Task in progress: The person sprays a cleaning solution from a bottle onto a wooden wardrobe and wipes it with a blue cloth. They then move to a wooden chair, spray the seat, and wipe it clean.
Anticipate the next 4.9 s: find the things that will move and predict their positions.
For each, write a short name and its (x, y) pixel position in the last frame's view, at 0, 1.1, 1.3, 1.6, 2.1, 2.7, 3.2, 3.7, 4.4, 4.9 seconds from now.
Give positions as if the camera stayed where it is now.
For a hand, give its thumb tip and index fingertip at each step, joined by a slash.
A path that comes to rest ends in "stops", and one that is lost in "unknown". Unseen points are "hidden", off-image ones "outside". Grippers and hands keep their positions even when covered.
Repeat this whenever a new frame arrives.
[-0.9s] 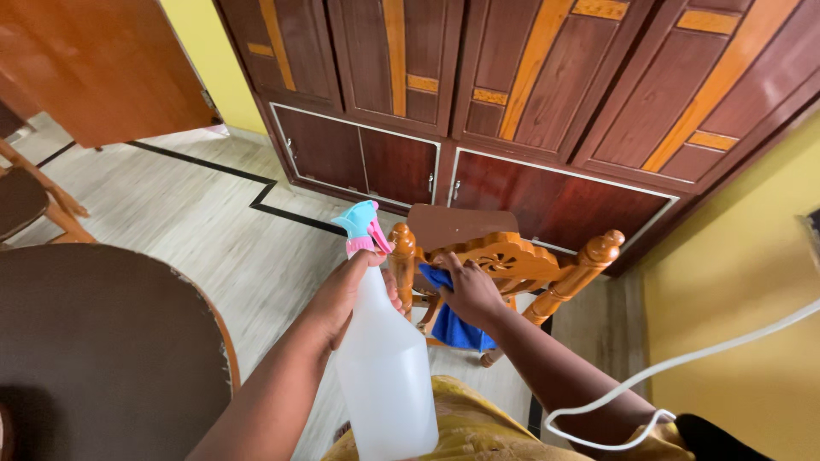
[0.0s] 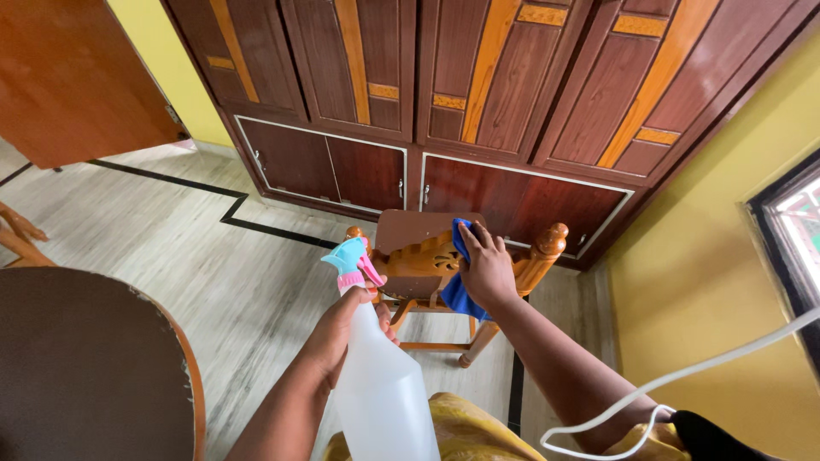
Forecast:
white spray bottle with blue and pink nozzle: (378, 374) (336, 336) (349, 337) (391, 342) (457, 345) (509, 352) (510, 356) (475, 346) (435, 352) (441, 350)
blue cloth: (463, 275) (481, 283) (491, 287) (511, 289) (520, 301) (558, 321) (569, 313) (526, 296) (470, 286) (500, 278)
left hand: (371, 294)/(378, 301) (351, 267)/(349, 296) (357, 268)/(356, 298) (391, 269)/(394, 297) (448, 269)/(455, 267) (514, 279)/(517, 283) (523, 281)/(523, 295) (480, 274)/(483, 280) (432, 274)/(437, 277) (439, 272)/(443, 276)
right hand: (464, 260)/(464, 222) (487, 269)/(492, 231) (497, 267)/(503, 234) (513, 278)/(515, 244) (522, 294)/(522, 257) (557, 305)/(550, 271) (570, 299)/(563, 261) (528, 292)/(528, 256) (475, 271)/(479, 232) (498, 281)/(493, 241)

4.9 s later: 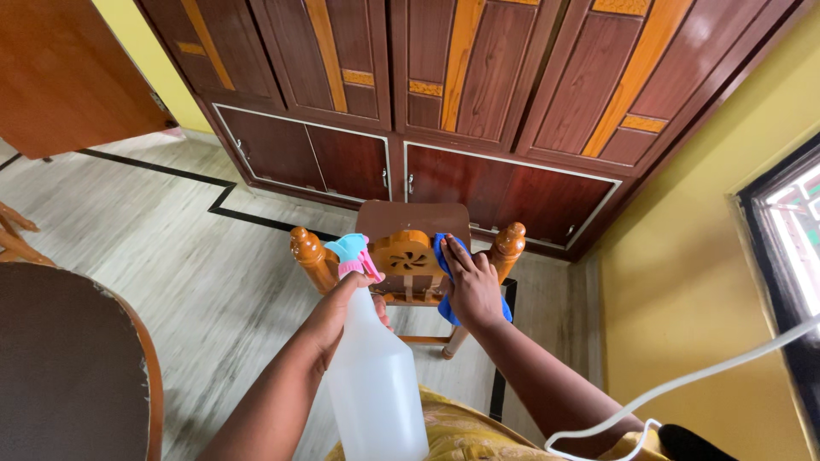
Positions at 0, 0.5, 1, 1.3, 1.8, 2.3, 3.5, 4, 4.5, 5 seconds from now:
white spray bottle with blue and pink nozzle: (370, 359) (383, 366) (393, 366) (386, 363) (384, 356) (389, 349) (385, 344) (372, 344) (359, 345) (327, 355)
blue cloth: (451, 279) (475, 300) (495, 280) (486, 288) (508, 237) (496, 240) (523, 271) (499, 264) (472, 301) (422, 290)
left hand: (370, 277)/(381, 279) (381, 285)/(392, 288) (390, 283)/(401, 286) (384, 281)/(394, 287) (379, 275)/(387, 283) (385, 271)/(397, 277) (379, 267)/(390, 276) (363, 267)/(374, 282) (348, 270)/(361, 271) (308, 280)/(324, 279)
right hand: (450, 282)/(444, 241) (478, 292)/(473, 252) (485, 278)/(477, 240) (484, 293)/(477, 253) (505, 233)/(518, 189) (494, 230)/(505, 206) (522, 275)/(541, 252) (492, 286)/(489, 258) (471, 300)/(481, 279) (416, 283)/(425, 259)

